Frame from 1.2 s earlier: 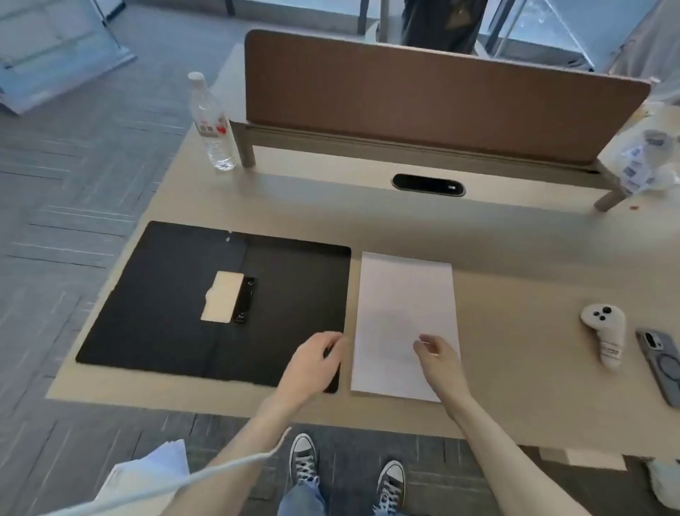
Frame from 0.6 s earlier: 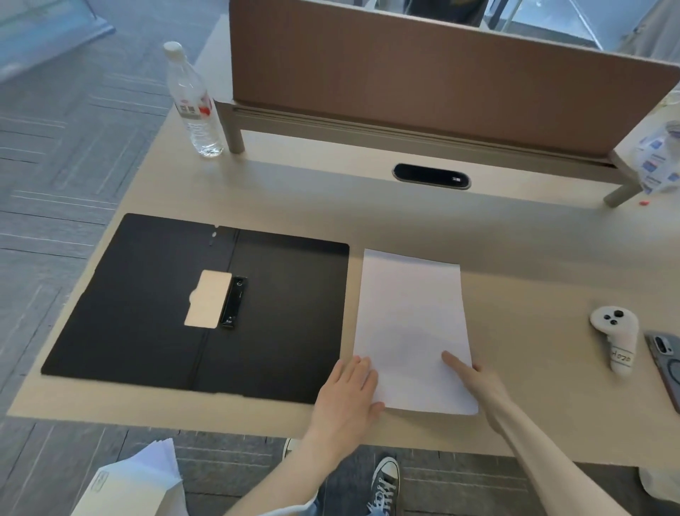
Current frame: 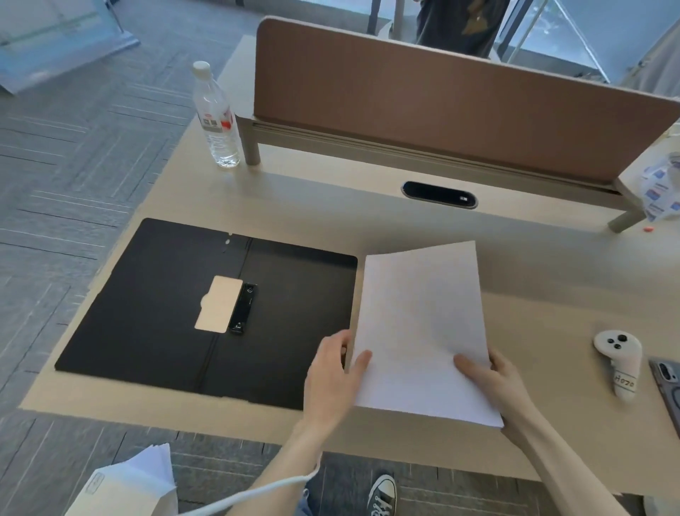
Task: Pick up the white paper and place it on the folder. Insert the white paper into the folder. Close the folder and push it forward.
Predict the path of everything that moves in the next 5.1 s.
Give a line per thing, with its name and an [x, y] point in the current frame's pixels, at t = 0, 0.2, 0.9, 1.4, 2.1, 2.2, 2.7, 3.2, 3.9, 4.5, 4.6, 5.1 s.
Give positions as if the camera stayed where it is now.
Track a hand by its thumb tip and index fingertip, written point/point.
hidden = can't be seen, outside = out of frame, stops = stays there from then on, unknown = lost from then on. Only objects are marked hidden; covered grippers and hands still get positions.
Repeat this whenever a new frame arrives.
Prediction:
white paper: [423, 331] [393, 339] [314, 334] [294, 317] [290, 319] [289, 318] [288, 319] [288, 319] [288, 319] hidden hidden hidden
black clip folder: [216, 311] [216, 311] [216, 311] [216, 311] [216, 311] [216, 311] [216, 311] [216, 311] [187, 303] [291, 323] [290, 325] [346, 325]
left hand: [370, 349]/[351, 330] [338, 339]/[345, 339] [253, 302]/[235, 304] [236, 302]/[230, 303] [245, 302]/[232, 309] [248, 302]/[233, 311] [125, 350]/[76, 354] [109, 326]/[68, 356] [96, 334]/[89, 311] [275, 369]/[261, 313] [276, 371]/[263, 316] [340, 369]/[325, 316]
right hand: [457, 360]/[460, 344] [423, 371]/[426, 349] [342, 366]/[348, 340] [325, 348]/[328, 325] [319, 342]/[328, 323] [317, 344]/[340, 314] [306, 358]/[314, 325] [308, 359]/[313, 324] [307, 357]/[313, 321] [323, 364]/[339, 334] [323, 368]/[343, 330] [361, 376]/[387, 342]

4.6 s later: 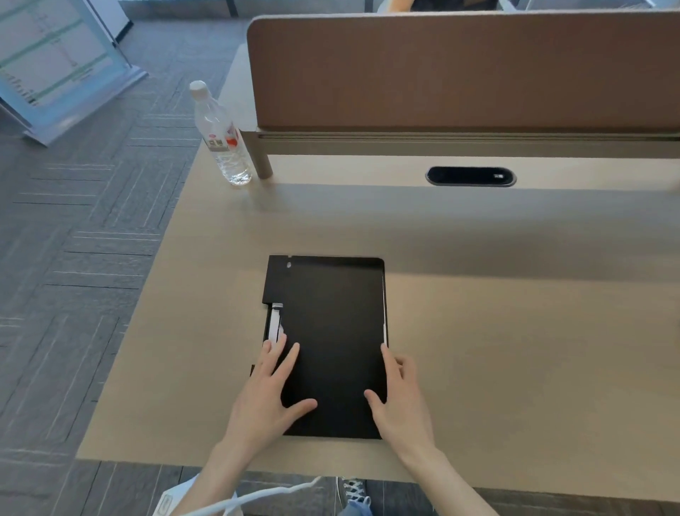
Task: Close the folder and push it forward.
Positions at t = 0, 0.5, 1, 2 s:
black clip folder: [326, 344] [385, 335] [457, 289] [471, 270]
left hand: [318, 398]/[297, 338] [386, 388]/[362, 331] [467, 328]/[443, 280] [492, 309]/[461, 265]
right hand: [367, 389]/[383, 345] [410, 394]/[434, 353] [492, 340]/[516, 307] [516, 316]/[532, 282]

